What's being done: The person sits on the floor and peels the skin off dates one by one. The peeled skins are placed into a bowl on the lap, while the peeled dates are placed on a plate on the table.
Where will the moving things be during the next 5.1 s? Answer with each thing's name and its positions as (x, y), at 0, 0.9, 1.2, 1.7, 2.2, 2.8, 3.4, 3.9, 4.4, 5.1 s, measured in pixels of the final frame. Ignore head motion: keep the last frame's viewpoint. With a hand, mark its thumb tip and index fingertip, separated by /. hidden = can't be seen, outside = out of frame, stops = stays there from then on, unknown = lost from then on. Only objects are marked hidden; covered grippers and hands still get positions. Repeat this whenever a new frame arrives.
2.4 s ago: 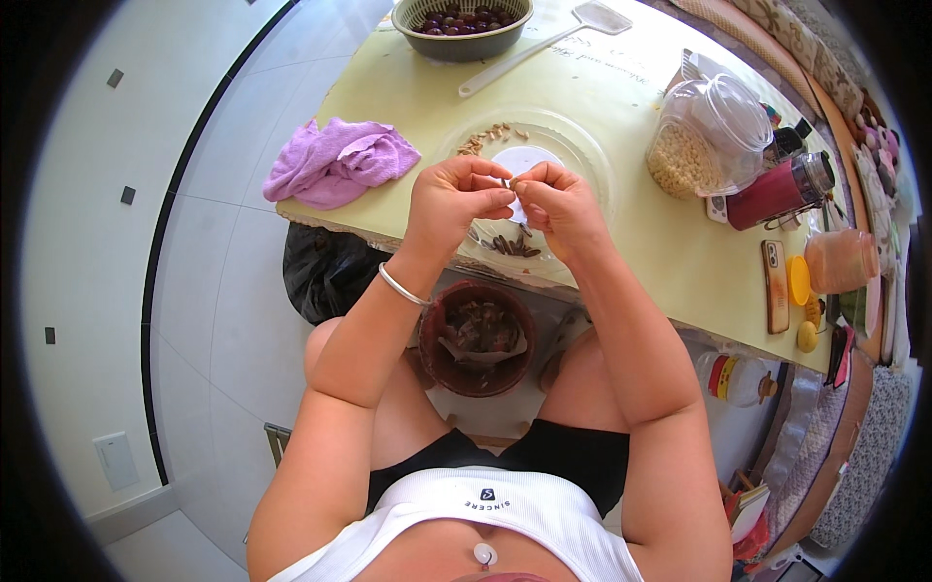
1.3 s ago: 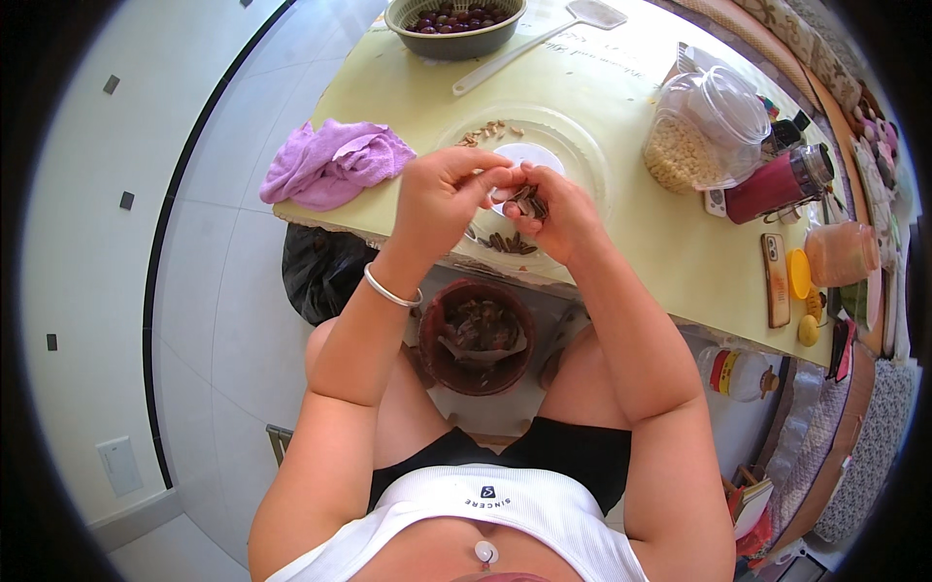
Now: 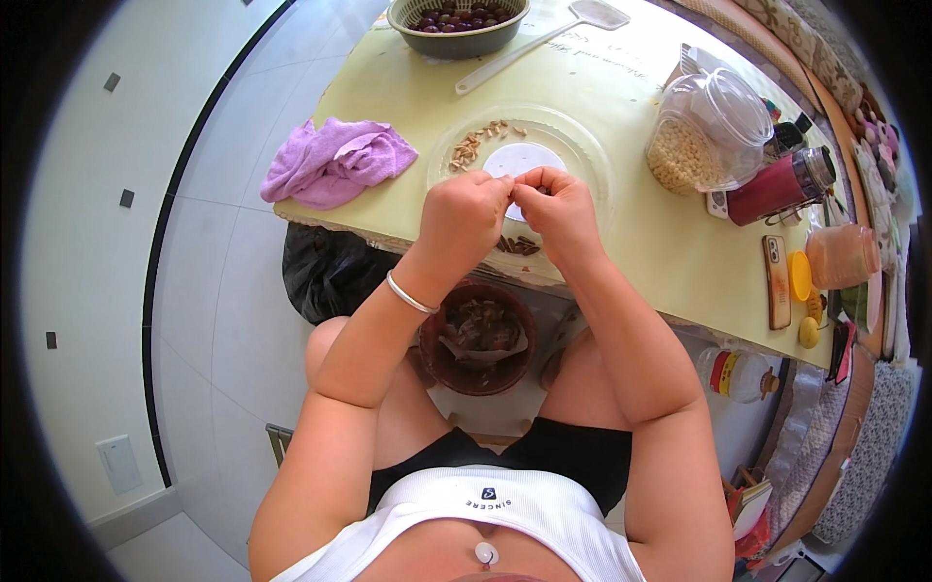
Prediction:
handful of sunflower seed shells: (543, 191) (547, 206) (546, 192) (531, 206) (539, 201) hidden hidden hidden (529, 210) (532, 211)
left hand: (506, 196)/(510, 182) (502, 179)/(500, 172) (459, 158)/(459, 153) (482, 199)/(481, 190) (465, 221)/(455, 218) (502, 190)/(507, 178) (504, 194)/(507, 180) (499, 184)/(498, 175) (498, 175)/(497, 174) (495, 182)/(495, 177)
right hand: (512, 186)/(514, 189) (529, 181)/(530, 180) (549, 174)/(541, 167) (526, 167)/(506, 185) (528, 173)/(515, 180) (512, 183)/(512, 188) (512, 188)/(517, 191) (520, 188)/(523, 185) (516, 184)/(511, 183) (513, 178)/(511, 186)

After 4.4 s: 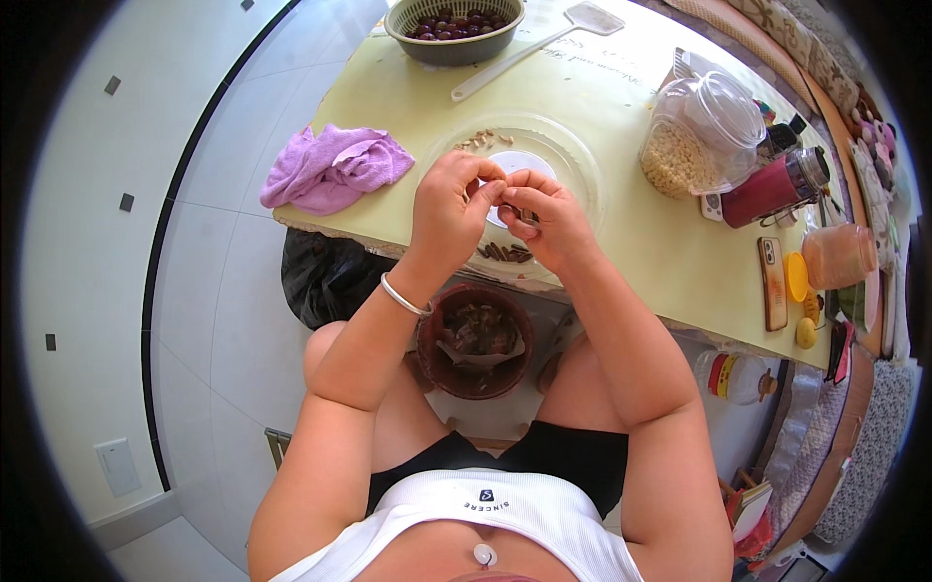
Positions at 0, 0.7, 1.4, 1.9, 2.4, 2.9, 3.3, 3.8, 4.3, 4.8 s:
handful of sunflower seed shells: (524, 215) (528, 217) (553, 217) hidden hidden hidden hidden hidden hidden hidden
left hand: (493, 181)/(493, 180) (490, 188)/(490, 183) (400, 569)/(411, 578) (381, 557)/(393, 563) (501, 219)/(508, 208) (511, 211)/(513, 209) (504, 186)/(510, 180) (503, 205)/(513, 191) (499, 210)/(507, 194) (500, 200)/(502, 188)
right hand: (511, 189)/(507, 189) (508, 184)/(507, 192) (539, 203)/(531, 199) (457, 368)/(451, 361) (462, 373)/(460, 367) (528, 308)/(519, 319) (524, 200)/(518, 199) (514, 196)/(514, 203) (509, 200)/(514, 207) (520, 200)/(523, 202)

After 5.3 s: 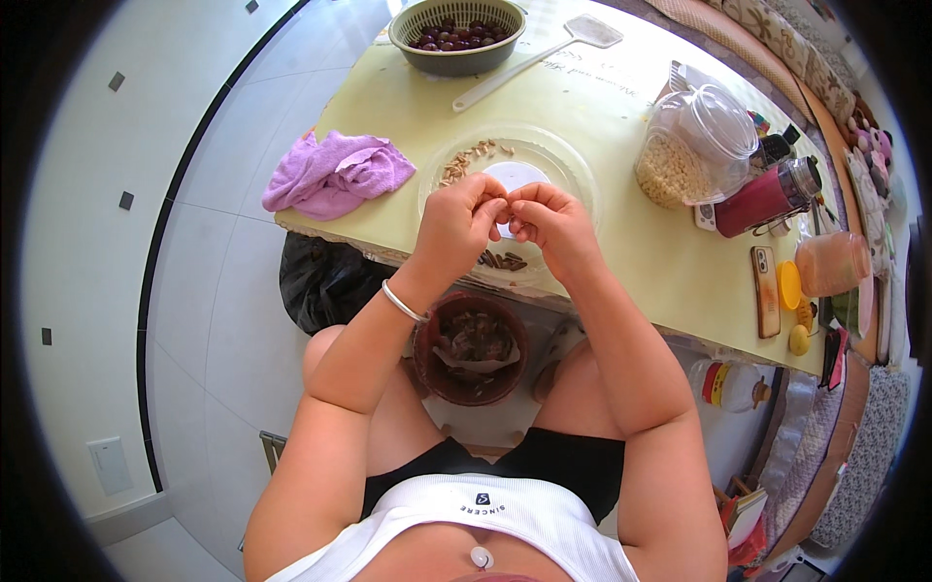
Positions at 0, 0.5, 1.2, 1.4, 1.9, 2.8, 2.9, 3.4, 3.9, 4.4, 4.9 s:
left hand: (498, 201)/(503, 197) (502, 212)/(510, 200) (497, 205)/(500, 198) (495, 205)/(497, 198) (486, 190)/(490, 190) (488, 189)/(502, 179) (499, 201)/(512, 189) (489, 222)/(493, 210) (524, 232)/(527, 228) (502, 196)/(510, 179) (509, 213)/(514, 198)
right hand: (518, 204)/(511, 205) (513, 205)/(512, 209) (510, 207)/(507, 206) (505, 210)/(504, 208) (521, 205)/(517, 203) (525, 183)/(508, 198) (521, 182)/(500, 205) (571, 163)/(569, 186) (568, 161)/(570, 178) (519, 192)/(519, 197) (516, 202)/(515, 206)

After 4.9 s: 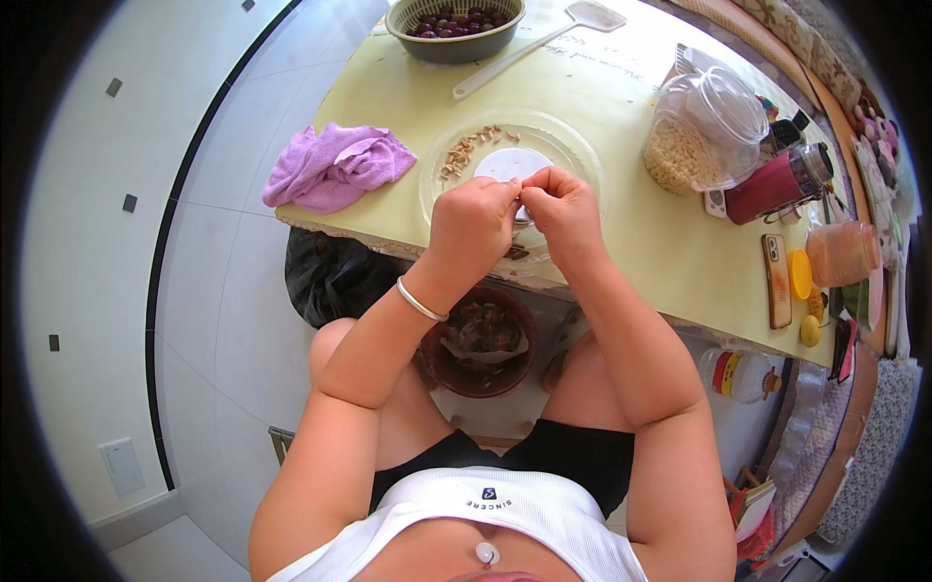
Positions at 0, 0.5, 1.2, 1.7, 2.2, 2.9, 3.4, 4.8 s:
small bunch of sunflower seed shells: hidden hidden hidden hidden hidden (566, 175) (578, 192) hidden
left hand: (515, 201)/(520, 185) (513, 200)/(517, 180) (501, 183)/(500, 169) (503, 190)/(499, 177) (508, 197)/(507, 184) (467, 170)/(468, 162) (523, 223)/(524, 218) (504, 200)/(513, 185)
right hand: (522, 190)/(521, 193) (519, 191)/(524, 195) (537, 185)/(529, 180) (516, 183)/(511, 185) (516, 190)/(513, 193) (577, 167)/(570, 163) (571, 163)/(559, 158) (512, 194)/(515, 197)

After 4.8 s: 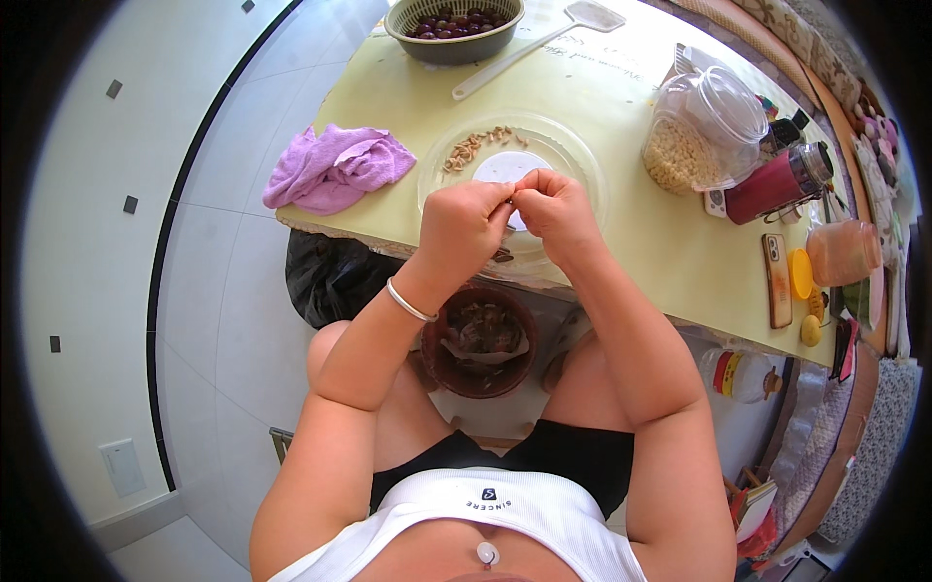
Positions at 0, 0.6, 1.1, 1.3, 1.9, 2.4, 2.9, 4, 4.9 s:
left hand: (506, 201)/(515, 186) (510, 194)/(504, 182) (495, 181)/(498, 171) (450, 159)/(453, 146) (505, 207)/(509, 196) (502, 193)/(506, 184) (503, 198)/(510, 185) (503, 191)/(502, 180) (497, 178)/(505, 177)
right hand: (514, 194)/(518, 198) (521, 188)/(523, 190) (526, 189)/(525, 186) (544, 183)/(537, 173) (549, 161)/(533, 179) (527, 181)/(525, 186) (515, 186)/(516, 193) (519, 192)/(524, 192) (510, 188)/(512, 188)

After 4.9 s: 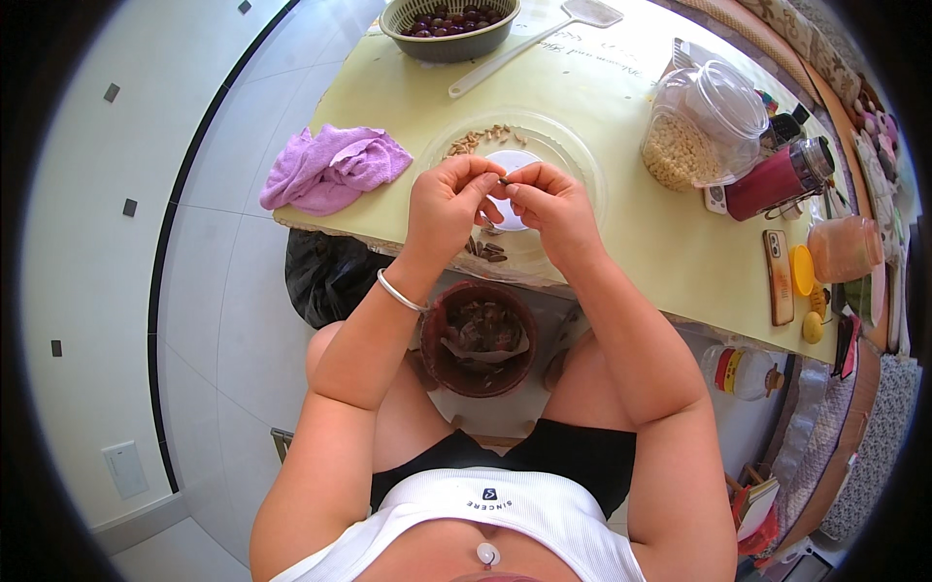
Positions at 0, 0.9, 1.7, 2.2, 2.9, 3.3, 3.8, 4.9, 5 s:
left hand: (495, 177)/(503, 176) (484, 181)/(483, 178) (478, 235)/(484, 225) (493, 247)/(497, 242) (491, 193)/(498, 180) (497, 211)/(501, 200) (497, 209)/(502, 195) (489, 202)/(487, 198) (489, 203)/(486, 200)
right hand: (509, 186)/(510, 187) (507, 191)/(509, 190) (538, 174)/(535, 174) (534, 180)/(531, 177) (502, 188)/(504, 192) (506, 200)/(508, 202) (508, 201)/(514, 199) (504, 205)/(503, 201) (504, 206)/(503, 203)

